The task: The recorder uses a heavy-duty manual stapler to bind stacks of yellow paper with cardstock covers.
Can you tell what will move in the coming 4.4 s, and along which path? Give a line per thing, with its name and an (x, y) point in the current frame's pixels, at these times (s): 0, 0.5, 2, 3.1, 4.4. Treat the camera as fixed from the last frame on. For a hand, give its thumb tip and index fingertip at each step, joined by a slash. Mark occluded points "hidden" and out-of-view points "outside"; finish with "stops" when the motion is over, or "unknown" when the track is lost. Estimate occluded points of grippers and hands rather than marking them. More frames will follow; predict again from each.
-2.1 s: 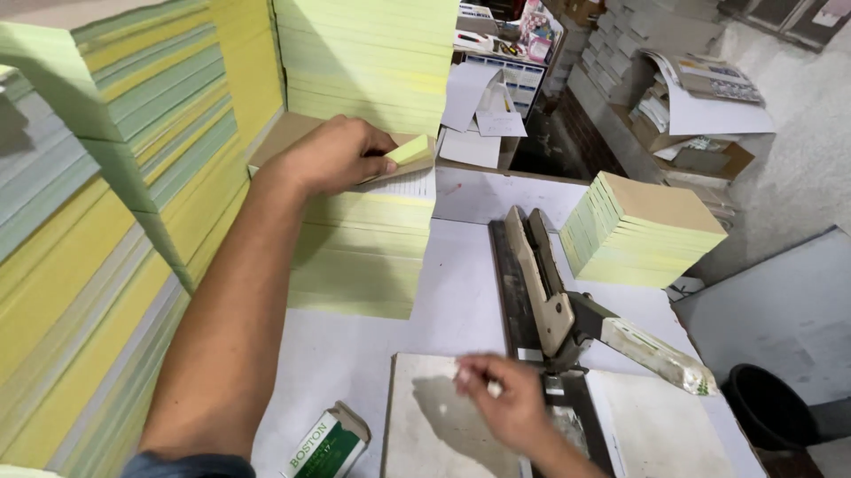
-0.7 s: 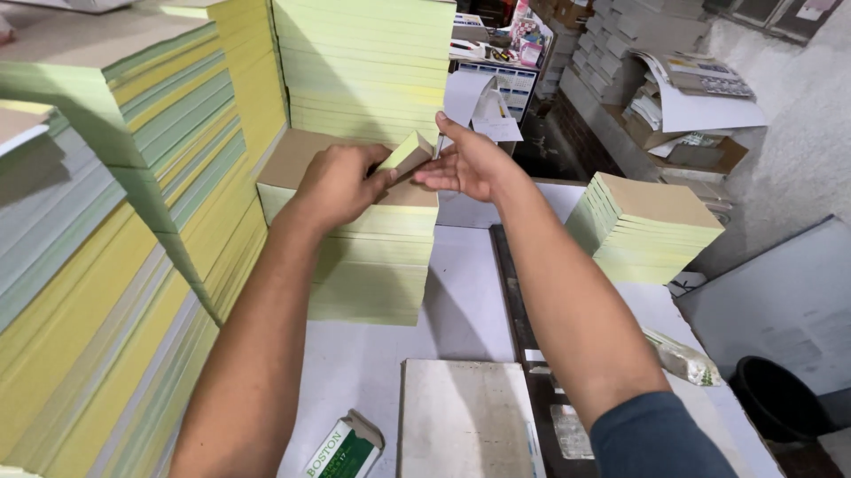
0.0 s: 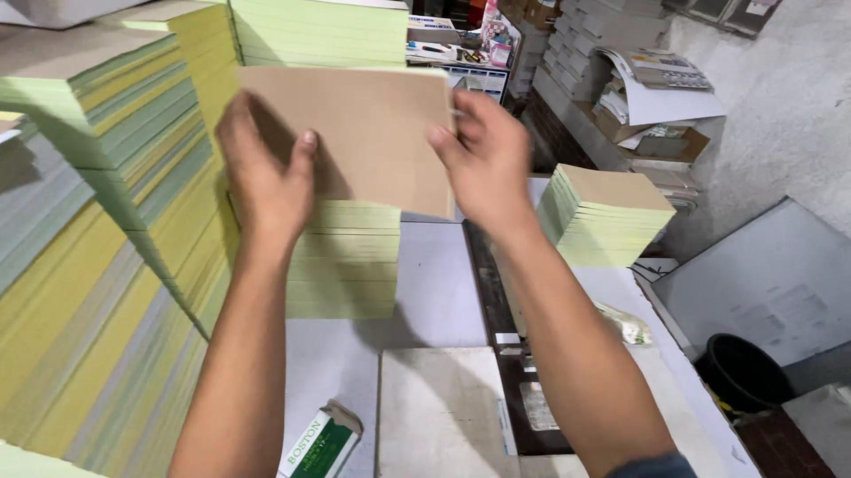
yellow paper pad with brown cardstock cover: (356, 139) (580, 407) (589, 394) (582, 395) (562, 408)
left hand: (317, 145)/(272, 107) (511, 403)/(503, 389) (616, 393)/(618, 383) (551, 420)/(540, 395) (500, 420)/(492, 407)
right hand: (434, 139)/(444, 106) (654, 408)/(653, 386) (640, 400)/(640, 373) (616, 402)/(624, 370) (626, 408)/(623, 393)

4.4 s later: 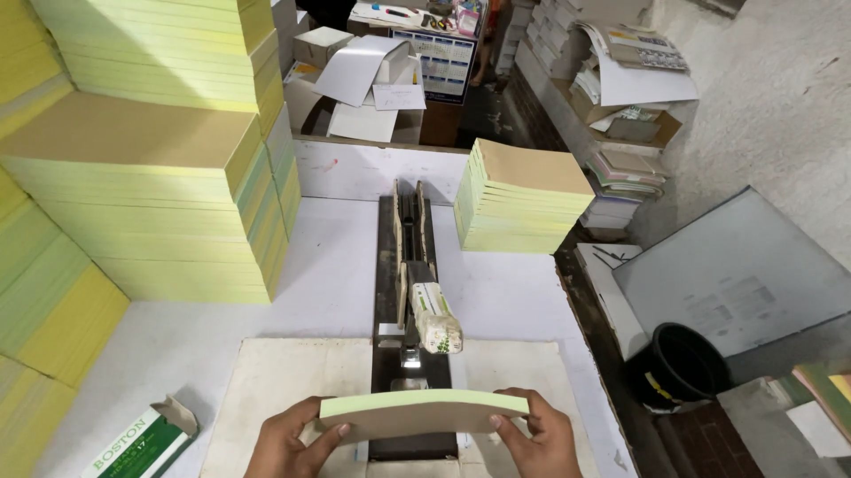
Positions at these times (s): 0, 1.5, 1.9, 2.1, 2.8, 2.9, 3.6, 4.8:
yellow paper pad with brown cardstock cover: (423, 416) (416, 420) (421, 425) (416, 425) (415, 422) (461, 414) (446, 395) (405, 442)
left hand: (347, 428)/(344, 412) (328, 434)/(318, 412) (440, 433)/(443, 376) (413, 437)/(431, 401) (411, 425)/(428, 407) (428, 434)/(426, 413) (403, 415)/(394, 399) (370, 456)/(347, 410)
right hand: (494, 419)/(497, 401) (493, 424)/(502, 398) (491, 426)/(491, 404) (486, 425)/(487, 403) (485, 428)/(488, 403) (494, 424)/(508, 386) (464, 413)/(473, 392) (458, 442)/(445, 415)

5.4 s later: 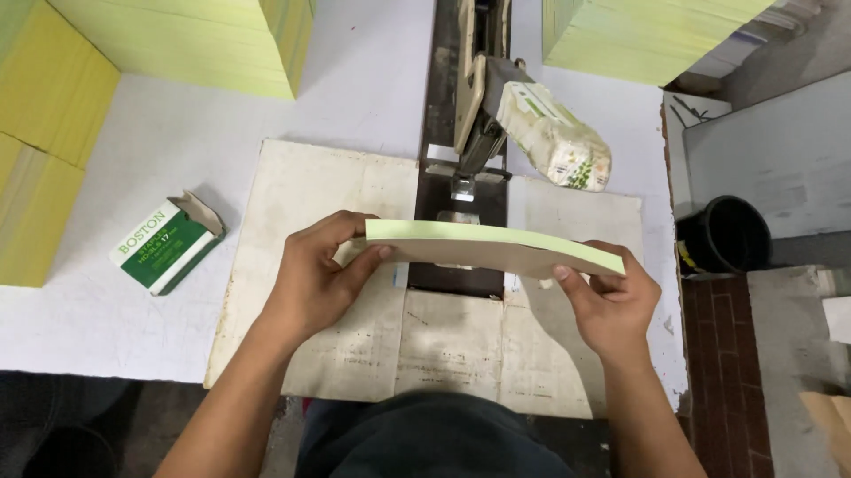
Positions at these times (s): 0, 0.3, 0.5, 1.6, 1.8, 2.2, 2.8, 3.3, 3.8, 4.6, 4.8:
yellow paper pad with brown cardstock cover: (489, 250) (492, 250) (492, 248) (484, 235) (479, 249) (481, 256) (510, 269) (435, 243) (443, 238) (439, 244) (488, 236)
left hand: (387, 249)/(386, 232) (387, 251)/(386, 234) (386, 255)/(383, 235) (390, 272)/(353, 214) (379, 262)/(354, 208) (418, 259)/(401, 190) (458, 279)/(476, 268) (410, 253)/(400, 227) (412, 261)/(403, 233) (372, 258)/(341, 199) (376, 246)/(374, 230)
right hand: (560, 267)/(576, 250) (560, 264)/(577, 249) (565, 269)/(577, 246) (563, 273)/(583, 239) (559, 274)/(571, 253) (541, 274)/(542, 255) (558, 277)/(600, 234) (509, 253)/(507, 234) (501, 260)/(507, 235) (553, 262)/(551, 218) (580, 254)/(592, 232)

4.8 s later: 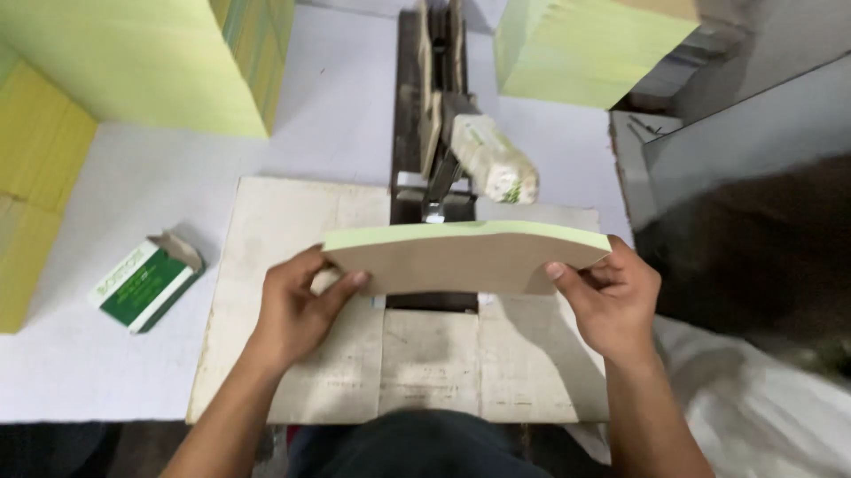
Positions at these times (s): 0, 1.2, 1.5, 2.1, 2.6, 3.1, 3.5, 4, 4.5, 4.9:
yellow paper pad with brown cardstock cover: (463, 259) (469, 262) (473, 265) (462, 316) (439, 287) (428, 278) (425, 270) (432, 274) (439, 270) (440, 273)
left hand: (359, 277)/(356, 262) (365, 278)/(365, 261) (364, 276)/(363, 258) (421, 261)/(423, 246) (444, 265)/(441, 240) (435, 262)/(435, 225) (439, 258)/(438, 219) (438, 237)/(438, 213) (394, 234)/(375, 252) (398, 235)/(381, 253)
right hand: (549, 269)/(557, 248) (547, 270)/(548, 251) (557, 286)/(560, 270) (513, 401)/(515, 395) (458, 378)/(458, 373) (443, 368)/(441, 366) (475, 382)/(474, 379) (474, 243)/(487, 241) (481, 242)/(492, 244) (483, 242)/(490, 243)

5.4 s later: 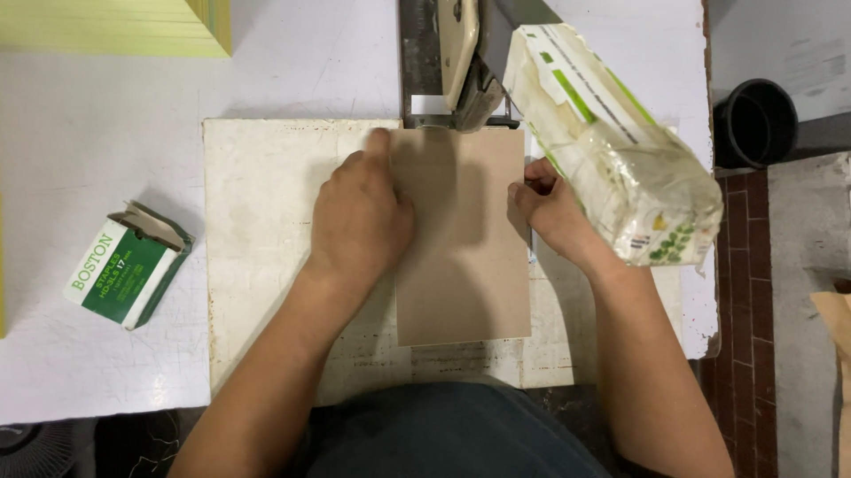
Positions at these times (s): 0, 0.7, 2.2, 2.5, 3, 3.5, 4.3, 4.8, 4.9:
heavy-duty stapler lever with wrapped handle: (612, 139) (612, 139) (612, 139) (612, 139) (612, 139) (612, 139) (612, 139) (621, 152) (577, 168)
left hand: (391, 193)/(383, 161) (403, 174)/(417, 134) (425, 215)/(408, 165) (407, 281)/(389, 265) (412, 286)/(398, 264) (447, 223)/(454, 199) (460, 209)/(462, 164) (458, 224)/(458, 187) (456, 225)/(458, 187)
right hand: (514, 190)/(529, 182) (528, 180)/(512, 139) (526, 289)/(516, 237) (524, 290)/(515, 235) (535, 286)/(512, 234) (530, 294)/(519, 229) (517, 180)/(508, 141) (657, 159)/(646, 159) (604, 188)/(607, 184)

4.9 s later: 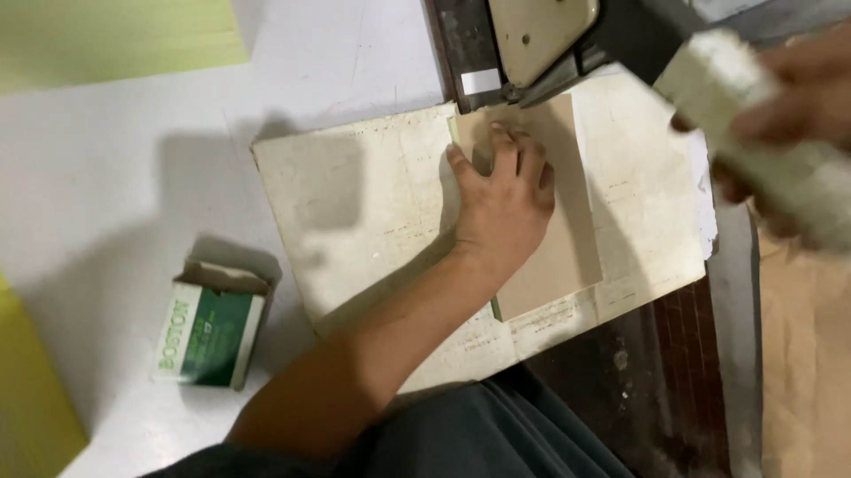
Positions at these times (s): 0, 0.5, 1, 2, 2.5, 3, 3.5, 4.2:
yellow paper pad with brown cardstock cover: (529, 206) (542, 194) (537, 226) (593, 211) (604, 211) (606, 208) (596, 203) (584, 213)
heavy-duty stapler lever with wrapped handle: (758, 133) (694, 176) (764, 96) (595, 83) (595, 83) (744, 178) (623, 196) (729, 80)
left hand: (534, 199)/(528, 162) (531, 216)/(553, 152) (530, 199)/(531, 162) (535, 186)/(526, 194) (554, 212)/(551, 189) (567, 208)/(560, 170) (562, 222)/(548, 172) (575, 223)/(581, 192)
right hand: (691, 143)/(679, 139) (616, 177)/(653, 165) (715, 139)/(656, 135) (630, 180)/(634, 166) (655, 170)/(655, 149) (710, 196)/(708, 174) (603, 196)/(615, 189) (633, 162)/(631, 121)

